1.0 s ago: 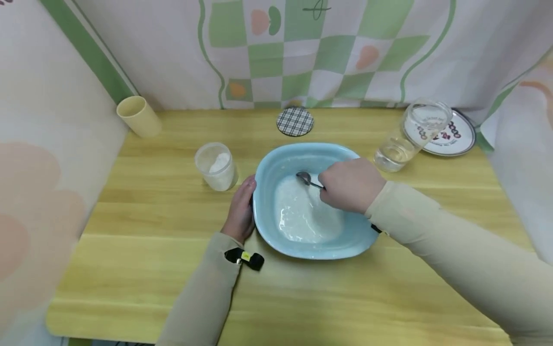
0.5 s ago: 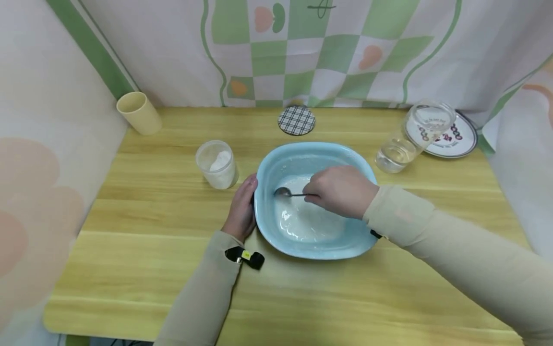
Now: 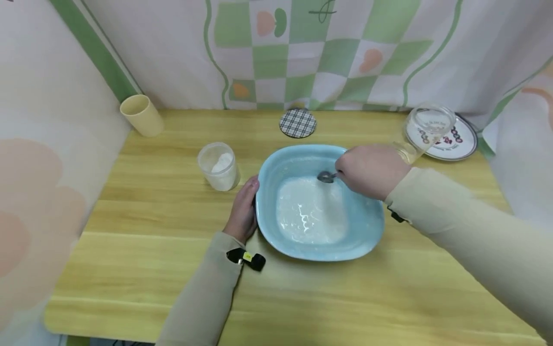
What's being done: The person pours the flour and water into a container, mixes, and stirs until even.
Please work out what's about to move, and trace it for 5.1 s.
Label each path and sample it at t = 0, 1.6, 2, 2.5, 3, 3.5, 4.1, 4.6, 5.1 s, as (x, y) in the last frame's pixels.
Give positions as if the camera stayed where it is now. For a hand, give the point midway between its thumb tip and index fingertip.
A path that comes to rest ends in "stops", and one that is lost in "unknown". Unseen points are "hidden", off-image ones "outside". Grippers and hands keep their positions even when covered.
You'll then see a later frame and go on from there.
metal spoon: (332, 176) (334, 224) (332, 200) (305, 212) (301, 192) (295, 194) (319, 222) (340, 186) (328, 208)
right hand: (351, 179) (362, 220) (353, 203) (334, 204) (327, 196) (317, 197) (348, 220) (362, 193) (357, 212)

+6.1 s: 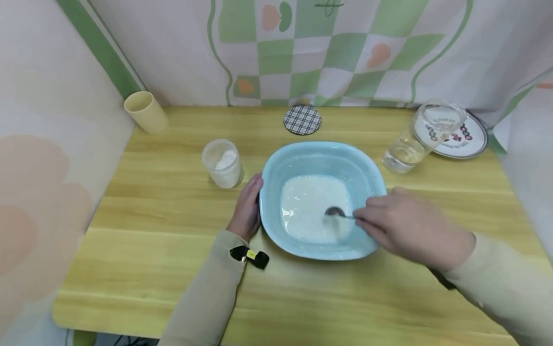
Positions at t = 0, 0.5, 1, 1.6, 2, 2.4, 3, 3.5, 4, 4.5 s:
metal spoon: (344, 214) (351, 204) (337, 206) (323, 185) (321, 212) (329, 227) (335, 222) (343, 227) (335, 228) (324, 199)
right hand: (364, 221) (373, 216) (357, 208) (340, 193) (341, 222) (351, 230) (372, 217) (370, 223) (374, 218) (353, 191)

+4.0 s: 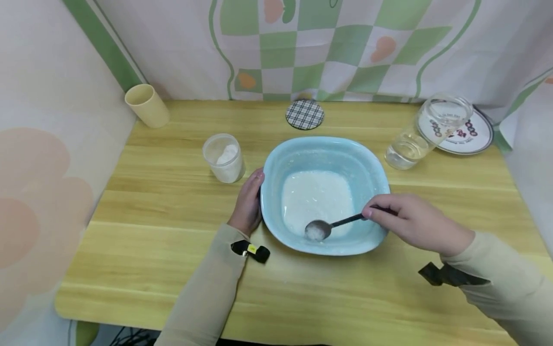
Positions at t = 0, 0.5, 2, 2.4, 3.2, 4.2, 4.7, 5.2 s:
metal spoon: (337, 224) (326, 196) (340, 194) (327, 222) (325, 193) (326, 207) (355, 175) (362, 180)
right hand: (377, 215) (355, 188) (372, 190) (357, 213) (358, 180) (355, 190) (397, 174) (404, 180)

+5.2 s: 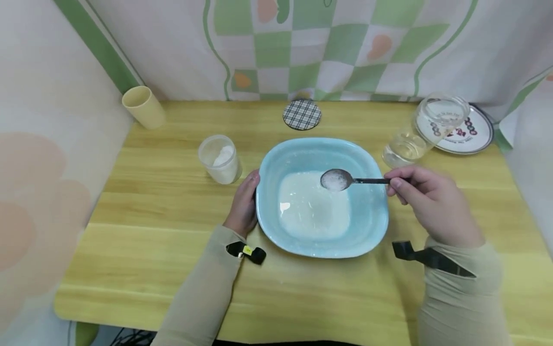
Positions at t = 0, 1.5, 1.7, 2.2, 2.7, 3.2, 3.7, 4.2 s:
metal spoon: (358, 181) (361, 158) (361, 158) (360, 158) (361, 158) (359, 161) stops
right hand: (400, 181) (404, 161) (403, 161) (404, 161) (403, 161) (401, 162) stops

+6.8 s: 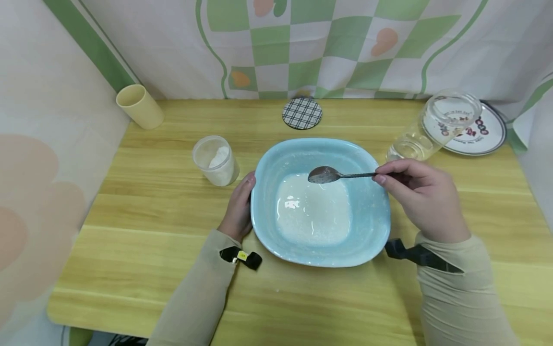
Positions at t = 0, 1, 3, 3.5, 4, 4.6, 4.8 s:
metal spoon: (346, 176) (351, 169) (394, 160) (353, 193) (349, 197) (395, 191) (413, 190)
right hand: (388, 176) (392, 172) (463, 181) (395, 208) (396, 205) (442, 208) (459, 208)

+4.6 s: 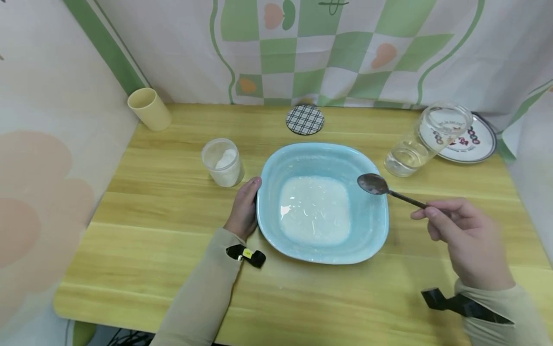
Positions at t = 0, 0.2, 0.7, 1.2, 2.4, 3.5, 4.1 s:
metal spoon: (394, 193) (410, 192) (430, 194) (431, 201) (419, 211) (414, 197) (414, 197)
right hand: (437, 209) (452, 209) (465, 210) (458, 217) (434, 238) (405, 212) (389, 204)

